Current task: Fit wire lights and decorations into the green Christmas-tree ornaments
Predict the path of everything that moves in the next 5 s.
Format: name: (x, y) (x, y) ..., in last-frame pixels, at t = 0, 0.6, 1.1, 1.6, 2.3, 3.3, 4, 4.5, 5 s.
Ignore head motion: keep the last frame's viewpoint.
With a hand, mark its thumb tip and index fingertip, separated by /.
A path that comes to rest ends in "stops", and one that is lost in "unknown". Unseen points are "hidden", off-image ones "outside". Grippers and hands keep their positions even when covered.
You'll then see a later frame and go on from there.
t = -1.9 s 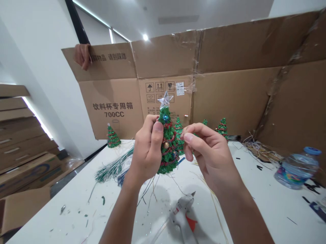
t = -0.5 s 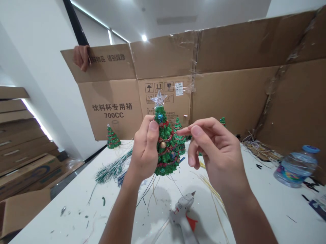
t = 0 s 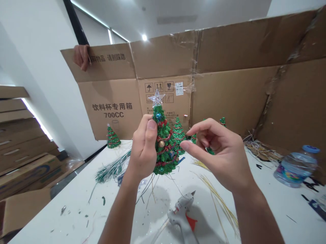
green Christmas-tree ornament with clear star and baubles: (162, 142) (158, 142) (157, 141) (157, 141) (157, 142) (152, 139) stops
left hand: (154, 119)/(161, 131) (144, 115)/(157, 128) (139, 115)/(158, 122) (138, 115)/(159, 120) (139, 115)/(159, 122) (134, 113)/(154, 117) (133, 113)/(154, 117) (134, 112)/(155, 119) (135, 111)/(155, 118)
right hand: (182, 142)/(190, 139) (185, 134)/(198, 135) (204, 118)/(186, 135) (178, 150)/(180, 147) (198, 123)/(199, 135) (199, 131)/(199, 129) (205, 121)/(196, 125) (196, 132)/(195, 126) (201, 125)/(201, 128)

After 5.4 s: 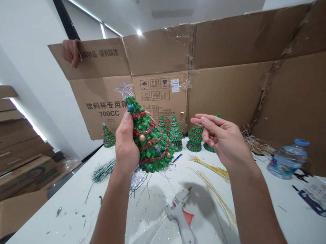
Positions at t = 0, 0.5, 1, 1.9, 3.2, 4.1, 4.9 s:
right hand: (199, 117)/(197, 118) (194, 124)/(198, 118) (198, 124)/(197, 115) (192, 127)/(200, 120) (192, 125)/(194, 122) (196, 121)/(197, 120) (197, 121)/(200, 119)

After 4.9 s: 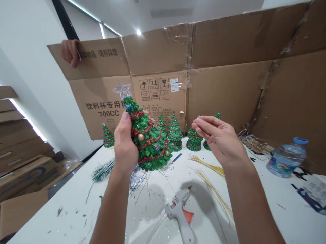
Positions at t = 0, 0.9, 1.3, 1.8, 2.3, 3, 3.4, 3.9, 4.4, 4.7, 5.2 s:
right hand: (196, 120)/(199, 119) (201, 116)/(202, 116) (196, 119)/(200, 115) (200, 115)/(203, 115) (201, 113)/(203, 117) (202, 115)/(207, 118) (205, 115)/(212, 120) (204, 120)/(209, 117) (200, 118)/(209, 115) (201, 119)/(211, 114) (206, 118)/(210, 116)

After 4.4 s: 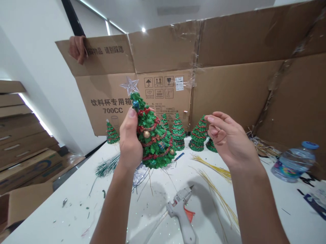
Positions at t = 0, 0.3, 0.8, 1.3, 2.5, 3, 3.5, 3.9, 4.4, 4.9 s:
green Christmas-tree ornament with clear star and baubles: (150, 134) (151, 134) (152, 134) (150, 134) (152, 132) (152, 133) (152, 134) (154, 139) (155, 137) (157, 134)
yellow wire light: hidden hidden hidden hidden hidden (198, 150) (205, 159) (208, 169) hidden hidden
right hand: (206, 117)/(215, 114) (208, 118)/(217, 113) (213, 117)/(216, 115) (259, 118)/(271, 128) unknown

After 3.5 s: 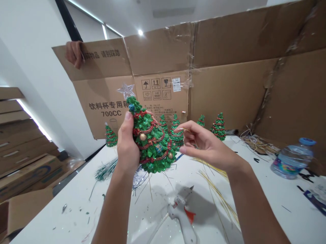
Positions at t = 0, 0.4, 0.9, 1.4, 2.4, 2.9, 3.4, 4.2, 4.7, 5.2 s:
green Christmas-tree ornament with clear star and baubles: (148, 136) (150, 141) (151, 139) (153, 136) (148, 134) (141, 141) (145, 143) (149, 127) (137, 135) (139, 144)
yellow wire light: (202, 160) (205, 170) hidden hidden (161, 143) (169, 140) (172, 138) (178, 133) (178, 146) (184, 153)
left hand: (129, 108)/(151, 116) (129, 108)/(152, 115) (128, 108)/(156, 114) (132, 107)/(156, 106) (127, 107)/(147, 112) (109, 108)/(140, 116) (117, 119)/(147, 121) (114, 114)/(159, 112) (88, 143)/(154, 111) unknown
right hand: (180, 148)/(177, 134) (174, 174)/(171, 134) (172, 175)/(173, 132) (167, 170)/(169, 136) (157, 161)/(157, 137) (162, 170)/(159, 138) (168, 183)/(164, 138) (168, 148)/(171, 127) (177, 141)/(168, 128) (174, 143)/(170, 131)

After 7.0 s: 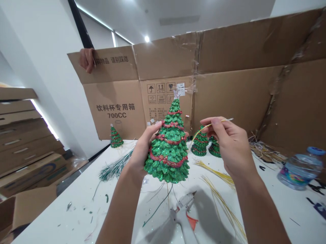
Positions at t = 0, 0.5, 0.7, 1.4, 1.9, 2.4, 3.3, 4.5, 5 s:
yellow wire light: (210, 124) (212, 125) (204, 125) (217, 123) (224, 123) (235, 129) (242, 134) (223, 140) (227, 125)
left hand: (163, 121)/(179, 122) (164, 123)/(181, 124) (167, 124)/(182, 126) (168, 124)/(184, 126) (167, 122)/(183, 126) (170, 124)/(182, 125) (173, 124)/(174, 133) (177, 126)/(176, 136) (177, 127)/(176, 135)
right hand: (212, 117)/(201, 124) (215, 116)/(203, 119) (207, 119)/(195, 123) (194, 127)/(191, 129) (198, 124)/(196, 124) (194, 127)/(193, 128) (195, 130)/(192, 130) (183, 137)/(182, 136) (183, 136)/(180, 139)

